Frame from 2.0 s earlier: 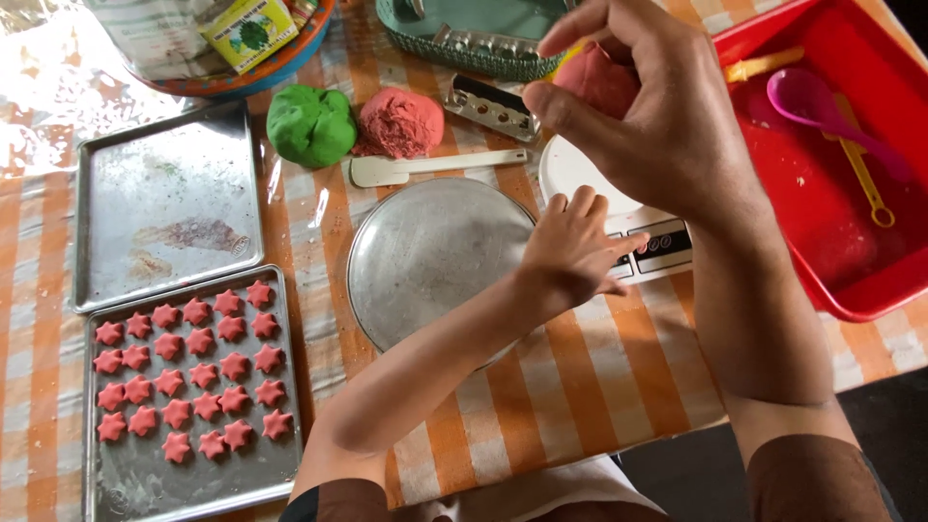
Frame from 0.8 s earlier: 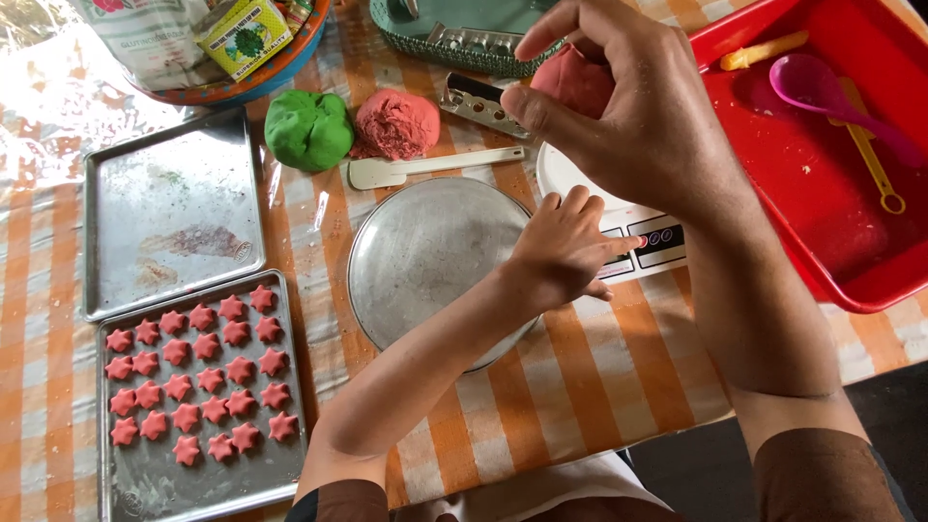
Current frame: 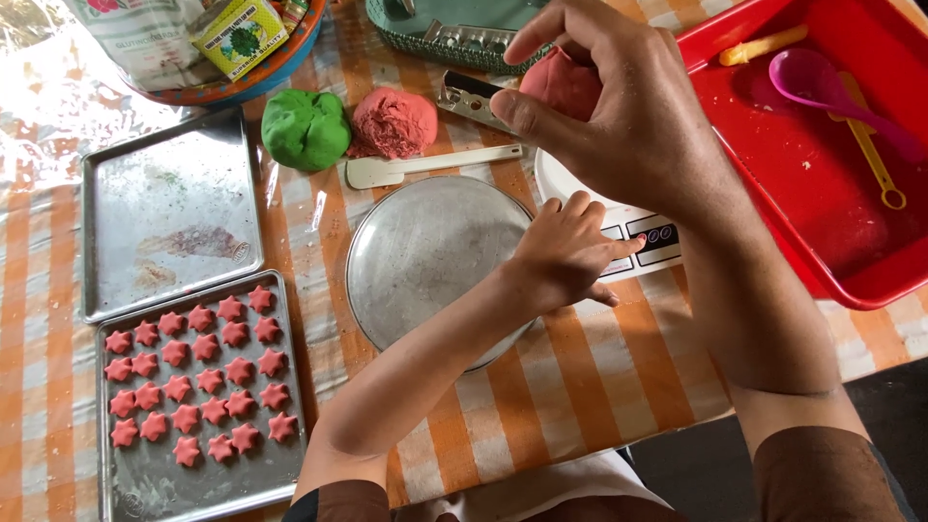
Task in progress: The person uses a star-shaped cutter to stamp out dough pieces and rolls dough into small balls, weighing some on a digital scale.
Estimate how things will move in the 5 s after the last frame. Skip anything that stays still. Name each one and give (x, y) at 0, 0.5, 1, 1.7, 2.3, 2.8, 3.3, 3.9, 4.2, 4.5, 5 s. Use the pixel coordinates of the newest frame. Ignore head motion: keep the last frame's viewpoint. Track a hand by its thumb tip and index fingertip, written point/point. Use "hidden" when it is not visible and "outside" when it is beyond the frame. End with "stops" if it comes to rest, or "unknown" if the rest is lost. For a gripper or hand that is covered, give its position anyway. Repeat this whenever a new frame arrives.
smooth pink dough ball: (561, 86) (561, 86) (553, 90) (559, 145) (575, 155) (589, 163) stops
white plastic spatula: (431, 164) (431, 164) (431, 164) (431, 164) (431, 164) (431, 164) (400, 173) (432, 91) (414, 110) (415, 122) (397, 152)
left hand: (610, 306)/(643, 237) (605, 301)/(644, 237) (608, 288)/(632, 237) (404, 122)/(372, 77) (413, 86)/(351, 69) (398, 107)/(367, 75) (412, 105)/(361, 87) (385, 134)/(370, 97) (378, 151)/(353, 125) (388, 147)/(371, 143) (388, 182)/(382, 179)
right hand: (502, 101)/(516, 71) (500, 104)/(518, 72) (493, 104)/(512, 73) (563, 160)/(558, 140) (493, 173)/(503, 127) (461, 153)/(451, 138) (427, 180)/(433, 153) (489, 123)/(486, 109) (464, 132)/(460, 136) (440, 123)/(451, 139) (427, 151)/(432, 165)

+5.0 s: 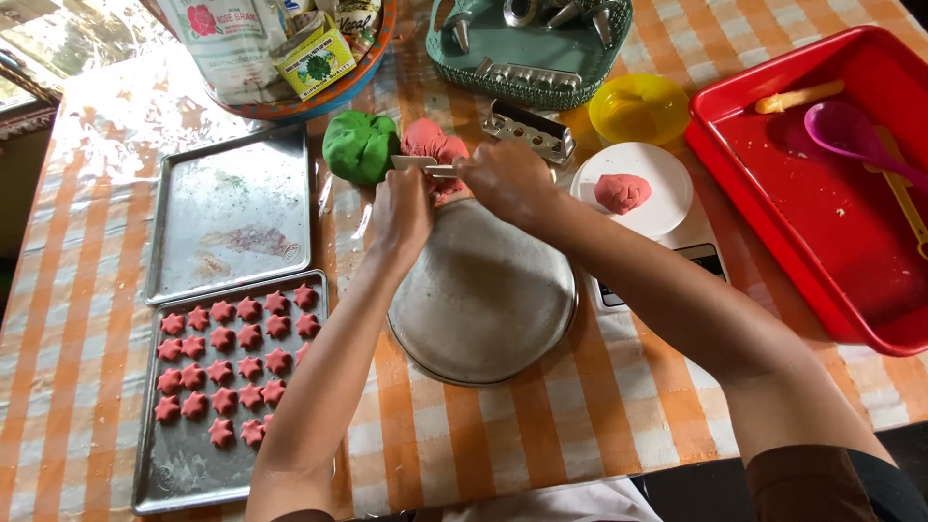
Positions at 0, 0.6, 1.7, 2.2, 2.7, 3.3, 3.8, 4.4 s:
small pink dough piece: hidden (427, 182) hidden hidden (526, 127) (636, 149) stops
white plastic spatula: (447, 170) (460, 186) (506, 159) stops
left hand: (432, 198)/(426, 195) (424, 193)/(421, 185) (445, 123)/(433, 69) (478, 155)/(490, 111) (536, 151)/(516, 100) (569, 138)/(566, 91) (568, 139)/(566, 101) (578, 145)/(579, 113)
right hand: (472, 172)/(475, 185) (482, 180)/(498, 194) (487, 87)/(486, 128) (522, 70)/(439, 123) (514, 86)/(496, 85) (635, 131)/(639, 136) (630, 133)/(646, 118) (669, 277)/(701, 240)

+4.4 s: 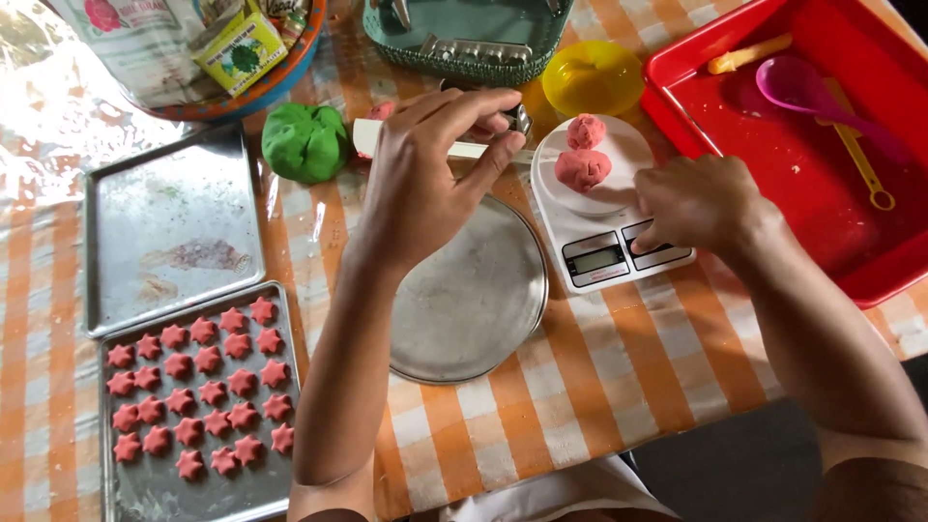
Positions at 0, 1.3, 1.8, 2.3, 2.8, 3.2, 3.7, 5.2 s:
smooth pink dough ball: (581, 168) (581, 168) (581, 168) (581, 168) (581, 168) (562, 163) (463, 132) (452, 81)
left hand: (520, 135)/(518, 99) (517, 135)/(518, 99) (518, 135)/(519, 100) (521, 140)/(520, 102) (515, 139)/(512, 104) (513, 145)/(510, 109) (420, 84)/(392, 12) (338, 104)/(315, 31)
right hand: (632, 255)/(661, 215) (639, 245)/(661, 212) (648, 236)/(672, 201) (633, 247)/(656, 209) (603, 206)/(614, 152) (541, 182)/(547, 127) (445, 69)/(473, 133) (409, 34)/(422, 98)

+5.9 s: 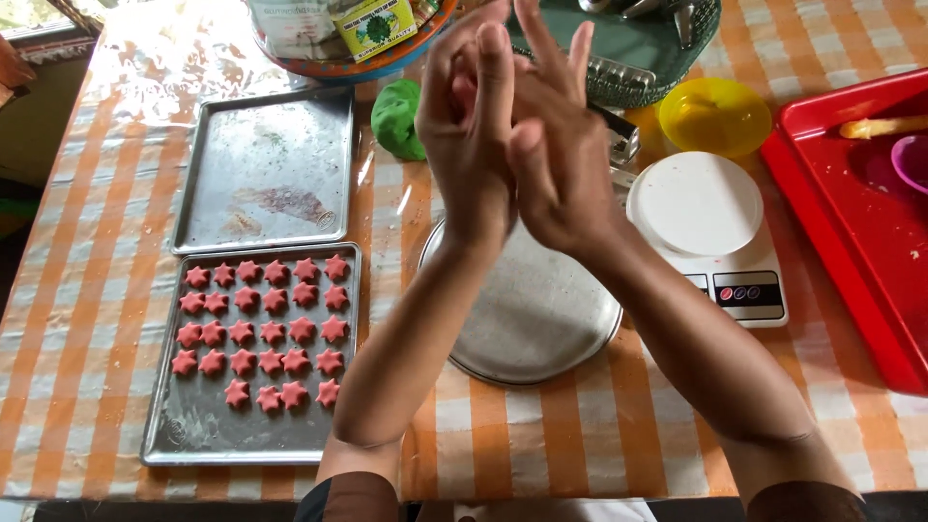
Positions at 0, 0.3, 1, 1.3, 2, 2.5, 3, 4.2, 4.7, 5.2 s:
smooth pink dough ball: (467, 87) (508, 109) (569, 100) (554, 113) (523, 138) (499, 159) (572, 151) (543, 155) (655, 173) hidden
left hand: (502, 45)/(501, 23) (552, 60)/(578, 60) (541, 81)/(586, 41) (533, 74)/(498, 1) (631, 167)/(628, 74) (455, 63)/(503, 117) (487, 101)/(475, 21) (483, 101)/(513, 97) (593, 172)/(565, 39) (633, 193)/(620, 99)
right hand: (563, 96)/(498, 79) (610, 81)/(536, 88) (620, 102)/outside (559, 83)/(528, 38) (696, 6)/(529, 34) (573, 62)/(483, 46) (547, 116)/(523, 130) (530, 160)/(489, 80) (719, 66)/(673, 121) (732, 4)/(514, 37)

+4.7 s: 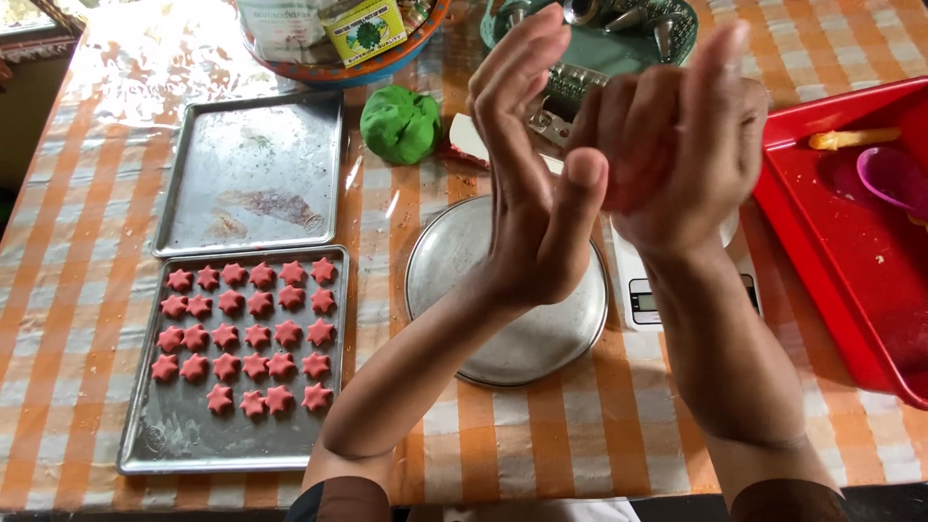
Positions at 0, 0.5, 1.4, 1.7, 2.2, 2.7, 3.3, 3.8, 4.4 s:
smooth pink dough ball: (641, 171) hidden hidden (649, 133) (515, 180) (616, 136) hidden hidden (510, 176)
left hand: (583, 170)/(555, 46) (620, 191)/(607, 103) (465, 106)/(520, 19) (639, 228)/(617, 68) (486, 120)/(541, 168) (616, 225)/(577, 57) (609, 176)/(571, 33) (537, 159)/(560, 153) (434, 101)/(531, 173)
right hand: (699, 73)/(657, 124) (710, 16)/(507, 44) (648, 133)/(564, 189) (778, 21)/(644, 117) (642, 100)/(510, 16) (695, 109)/(615, 66) (682, 118)/(638, 168) (573, 169)/outside (574, 190)/(531, 102)

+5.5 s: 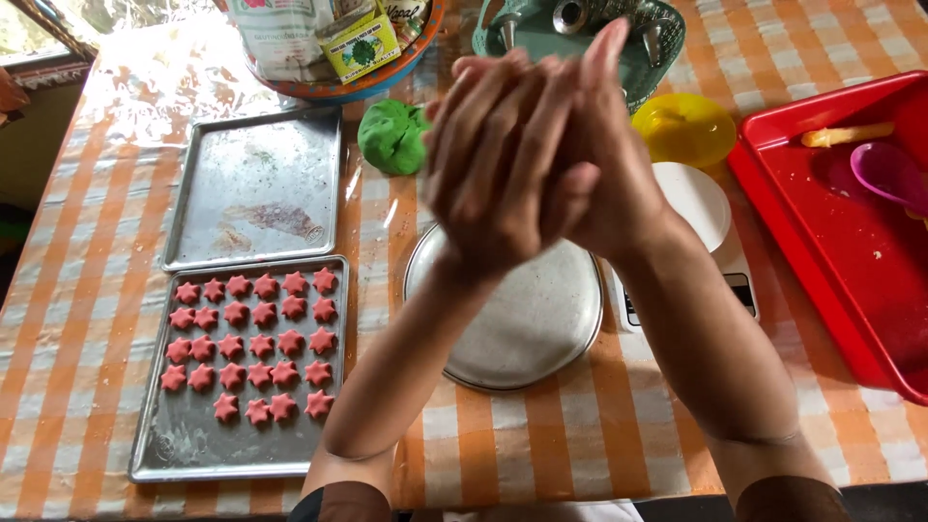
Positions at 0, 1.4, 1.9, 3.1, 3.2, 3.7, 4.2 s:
smooth pink dough ball: hidden hidden (461, 156) (478, 147) (479, 147) (508, 123) (541, 95)
left hand: (589, 170)/(566, 78) (572, 152)/(581, 73) (414, 71)/(454, 141) (473, 119)/(498, 126) (438, 99)/(467, 131) (394, 94)/(418, 40) (601, 183)/(573, 65)
right hand: (622, 28)/(453, 72) (593, 54)/(518, 48) (459, 136)/(431, 63) (526, 68)/(451, 71) (501, 87)/(442, 74) (454, 157)/(443, 170) (620, 23)/(520, 67)

